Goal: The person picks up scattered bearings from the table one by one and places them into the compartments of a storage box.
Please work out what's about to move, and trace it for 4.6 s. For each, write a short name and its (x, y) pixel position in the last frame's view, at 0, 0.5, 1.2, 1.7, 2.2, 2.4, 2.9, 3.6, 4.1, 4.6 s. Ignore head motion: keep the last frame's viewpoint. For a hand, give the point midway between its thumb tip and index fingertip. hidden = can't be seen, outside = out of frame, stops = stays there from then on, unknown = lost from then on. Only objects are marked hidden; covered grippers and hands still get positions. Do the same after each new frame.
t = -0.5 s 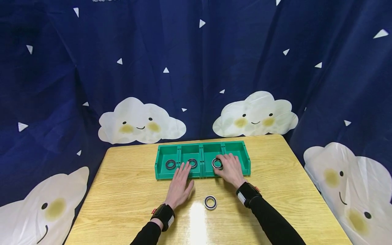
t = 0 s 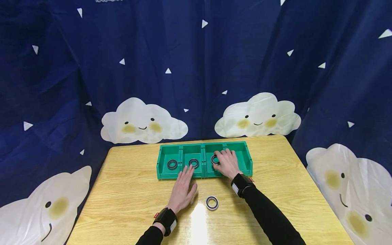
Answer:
left hand: (196, 176) (197, 178) (196, 179) (194, 180) (190, 180) stops
right hand: (216, 158) (215, 160) (214, 161) (212, 163) (215, 185) (214, 192) (212, 200) (213, 202) stops

